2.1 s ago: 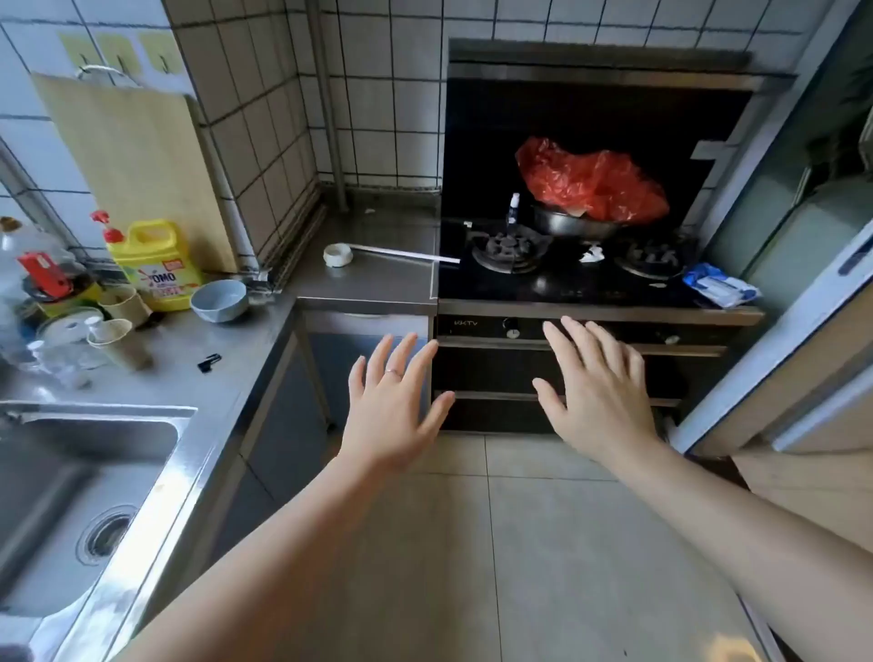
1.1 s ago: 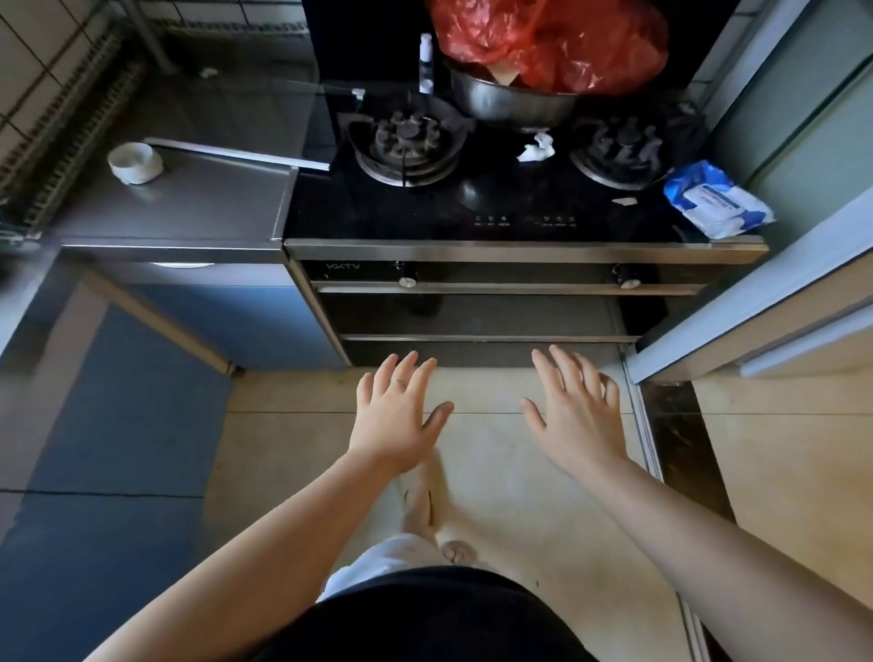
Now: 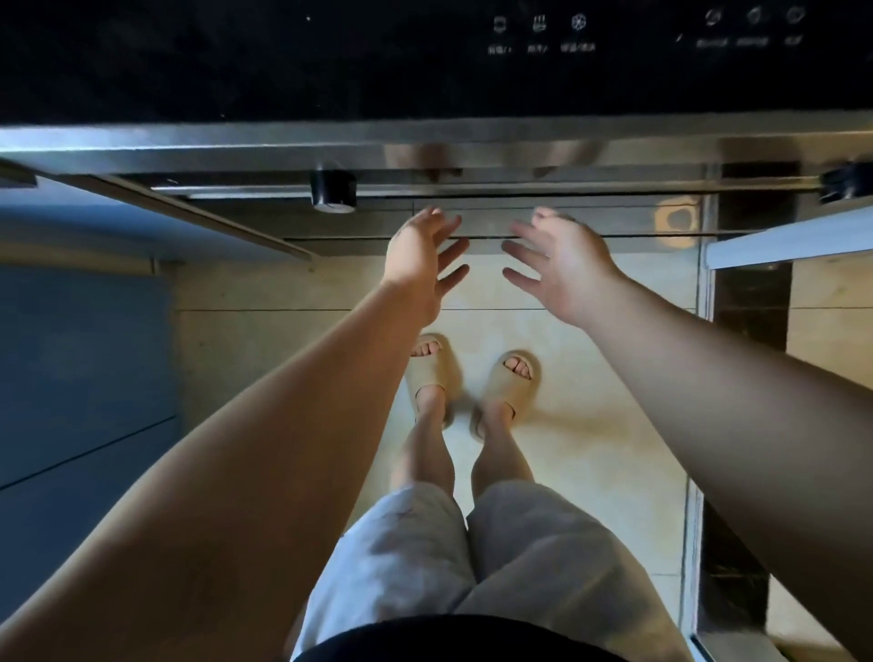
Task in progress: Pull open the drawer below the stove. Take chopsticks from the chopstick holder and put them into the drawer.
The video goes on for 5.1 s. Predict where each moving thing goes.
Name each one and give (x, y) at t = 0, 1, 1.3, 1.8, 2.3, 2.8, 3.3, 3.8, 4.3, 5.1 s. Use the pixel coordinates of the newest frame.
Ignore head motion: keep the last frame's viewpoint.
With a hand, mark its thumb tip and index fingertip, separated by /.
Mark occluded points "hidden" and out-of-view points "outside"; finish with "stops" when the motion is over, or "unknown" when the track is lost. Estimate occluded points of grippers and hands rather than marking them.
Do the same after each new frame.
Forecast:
stainless steel drawer: (498, 207) (495, 200) (496, 198) (524, 230) (536, 275) (535, 307) (524, 305) (524, 305) (524, 305) hidden
left hand: (436, 221)/(441, 211) (426, 209)/(422, 189) (421, 209)/(416, 184) (425, 301)/(428, 286) (429, 405)/(435, 389) (425, 445)/(436, 442) (404, 432)/(396, 396) (265, 625)/(166, 535) outside outside
right hand: (540, 220)/(533, 211) (548, 210)/(540, 185) (546, 213)/(538, 187) (544, 301)/(534, 280) (545, 403)/(529, 383) (552, 448)/(534, 423) (517, 410)/(513, 387) (382, 566)/(344, 465) outside outside

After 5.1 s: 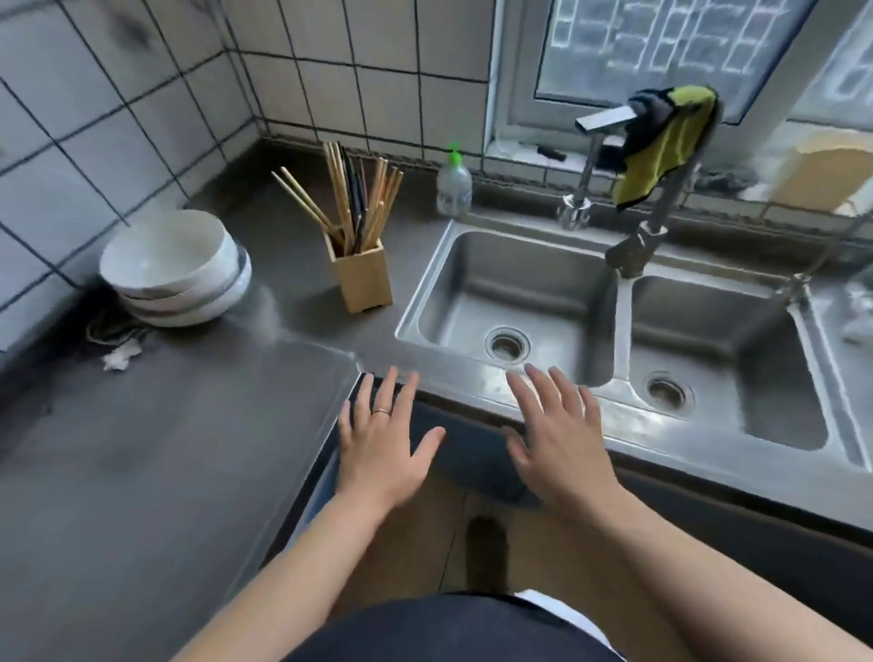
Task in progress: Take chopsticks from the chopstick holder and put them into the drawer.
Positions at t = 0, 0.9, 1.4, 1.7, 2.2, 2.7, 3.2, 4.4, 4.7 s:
bundle of wooden chopsticks with a black one: (316, 218) (316, 218) (326, 215) (335, 210) (324, 204) (307, 167) (301, 104) (656, 211) outside
bundle of wooden chopsticks with red and green ones: (379, 212) (379, 212) (374, 206) (372, 207) (379, 208) (384, 171) (392, 120) outside outside
left hand: (436, 425)/(410, 372) (372, 229)/(292, 202) (344, 204)/(322, 187) (350, 197)/(351, 196) (325, 186)/(335, 191) (308, 146)/(315, 143) (300, 80)/(308, 81) (688, 174)/(703, 185) outside
right hand: (508, 431)/(514, 379) (376, 208)/(408, 170) (362, 184)/(370, 185) (360, 184)/(356, 185) (371, 183)/(360, 189) (389, 134)/(375, 128) (395, 73)/(379, 70) outside outside

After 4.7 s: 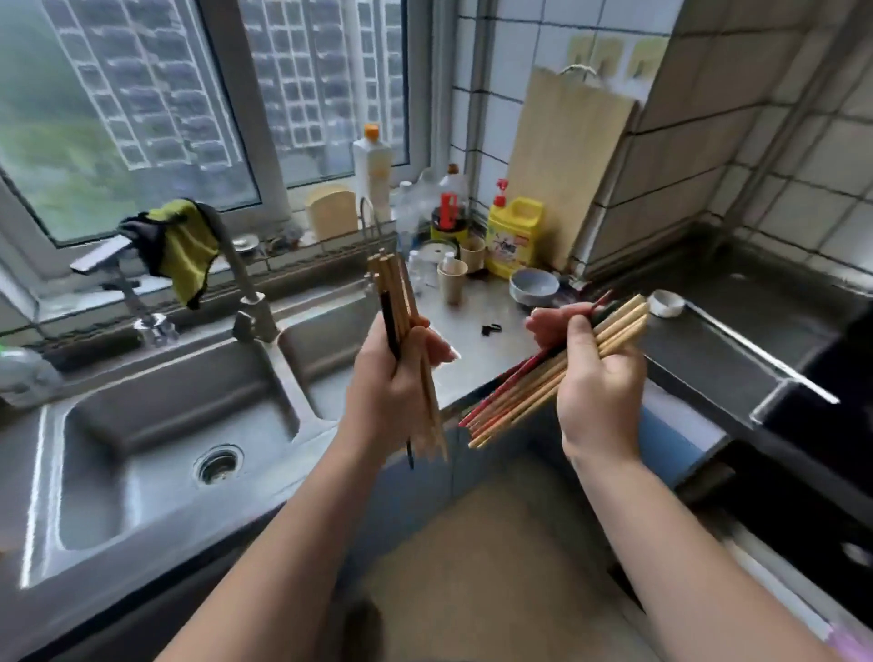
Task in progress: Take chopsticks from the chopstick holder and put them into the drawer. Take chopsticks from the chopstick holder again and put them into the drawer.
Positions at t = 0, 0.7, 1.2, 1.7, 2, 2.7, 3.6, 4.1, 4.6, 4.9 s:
bundle of wooden chopsticks with a black one: (406, 355) (816, 404) outside outside (827, 624) (763, 617) (779, 609) stops
bundle of wooden chopsticks with red and green ones: (557, 369) outside outside outside outside (788, 648) (812, 636) stops
left hand: (418, 329)/(428, 331) (827, 396)/(834, 407) outside outside (833, 620)/(831, 627) (754, 614)/(742, 600) (853, 587)/(833, 549) outside/(853, 545) (696, 560)/(650, 494) (495, 558)/(449, 495)
right hand: (578, 314)/(553, 309) outside outside outside outside (813, 647)/(816, 650) outside outside (759, 593)/(745, 525) (567, 566)/(548, 501)

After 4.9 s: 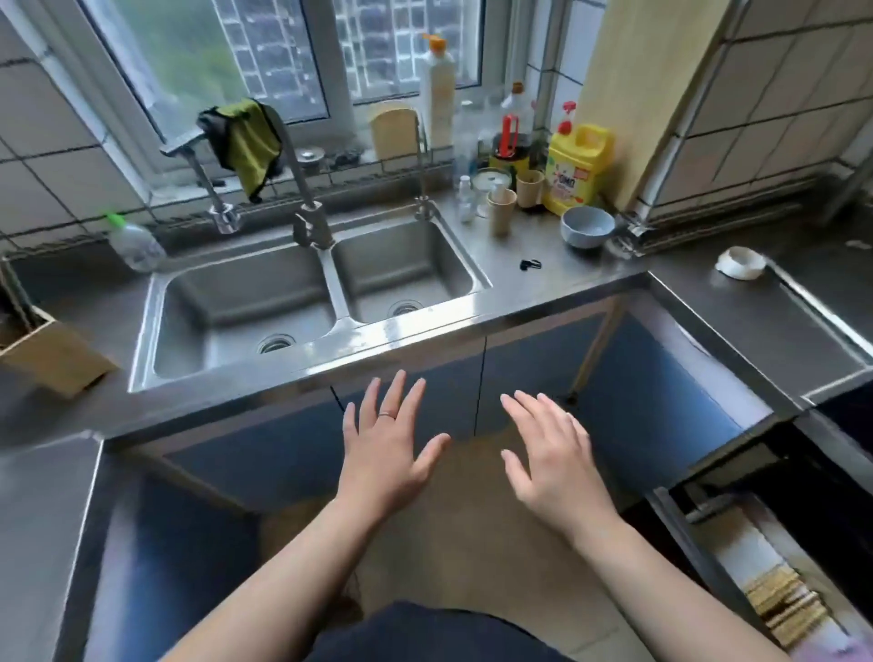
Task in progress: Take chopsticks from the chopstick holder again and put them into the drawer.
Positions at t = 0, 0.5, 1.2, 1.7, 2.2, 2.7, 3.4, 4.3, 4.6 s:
bundle of black chopsticks: hidden outside outside outside outside outside outside (72, 249) (210, 275)
bundle of red, teal and wooden chopsticks: hidden (4, 289) (4, 289) (5, 286) (3, 284) (19, 287) (8, 230) (178, 244) (307, 282)
left hand: (443, 432)/(419, 378) (132, 403)/(109, 368) outside (9, 300)/(1, 292) outside outside outside (76, 237)/(87, 227) (223, 261)/(234, 255)
right hand: (508, 455)/(505, 399) (210, 400)/(197, 353) (41, 323)/(39, 286) outside outside outside outside (174, 199)/(163, 201) (318, 238)/(299, 236)

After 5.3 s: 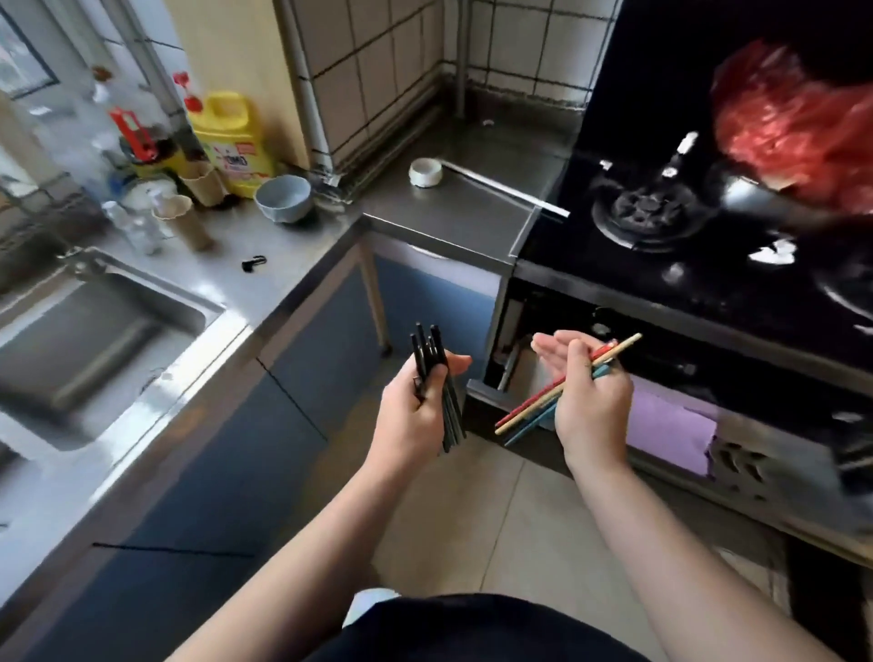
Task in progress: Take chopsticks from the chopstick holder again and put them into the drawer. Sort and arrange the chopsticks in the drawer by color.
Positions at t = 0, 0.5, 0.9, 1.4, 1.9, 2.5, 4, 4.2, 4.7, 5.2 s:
bundle of black chopsticks: (436, 386) (639, 319) (654, 332) (595, 383) (590, 376) stops
bundle of red, teal and wooden chopsticks: (566, 389) (722, 388) (696, 380) (611, 412) (587, 418) (587, 418) hidden hidden hidden hidden
left hand: (438, 367)/(464, 362) (621, 328)/(643, 329) (638, 344)/(652, 345) (584, 383)/(590, 388) (559, 394)/(551, 383) (554, 395)/(551, 393) (554, 401)/(553, 403) (557, 401)/(555, 401) (563, 403)/(559, 405) (555, 391)/(557, 396)
right hand: (577, 342)/(555, 338) (746, 354)/(716, 354) (715, 348)/(692, 357) (614, 383)/(609, 389) (608, 414)/(607, 411) (593, 414)/(595, 412) (598, 410)/(592, 416) (599, 408)/(592, 415) (584, 404)/(586, 406) (586, 404)/(586, 409)

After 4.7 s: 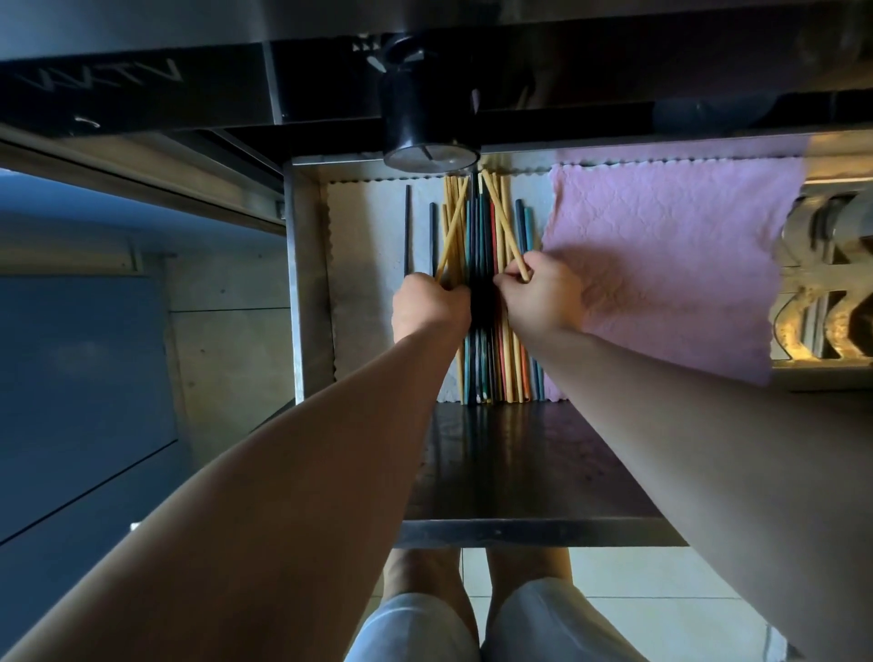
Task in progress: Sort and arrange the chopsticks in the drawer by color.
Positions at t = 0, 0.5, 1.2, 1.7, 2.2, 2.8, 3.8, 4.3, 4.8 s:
small bunch of wooden chopsticks: (443, 280) (431, 292) (440, 289) (425, 291) (433, 293) (433, 294) (434, 293) (448, 294) (447, 291)
small bunch of wooden chopsticks: (524, 276) (530, 271) (554, 291) (533, 284) (530, 281) (515, 283) (534, 285) stops
left hand: (455, 290)/(450, 296) (427, 283)/(433, 294) (471, 279)/(459, 288) (435, 277)/(439, 291) (443, 281)/(448, 296) (450, 297)/(448, 303) (435, 280)/(439, 292) (470, 292)/(470, 283) (459, 292)/(464, 289)
right hand: (501, 272)/(506, 272) (504, 275)/(507, 286) (539, 270)/(526, 283) (514, 284)/(511, 277) (512, 276)/(519, 287) (493, 281)/(512, 279) (504, 275)/(513, 285) (505, 290)/(515, 296) (511, 284)/(516, 302)

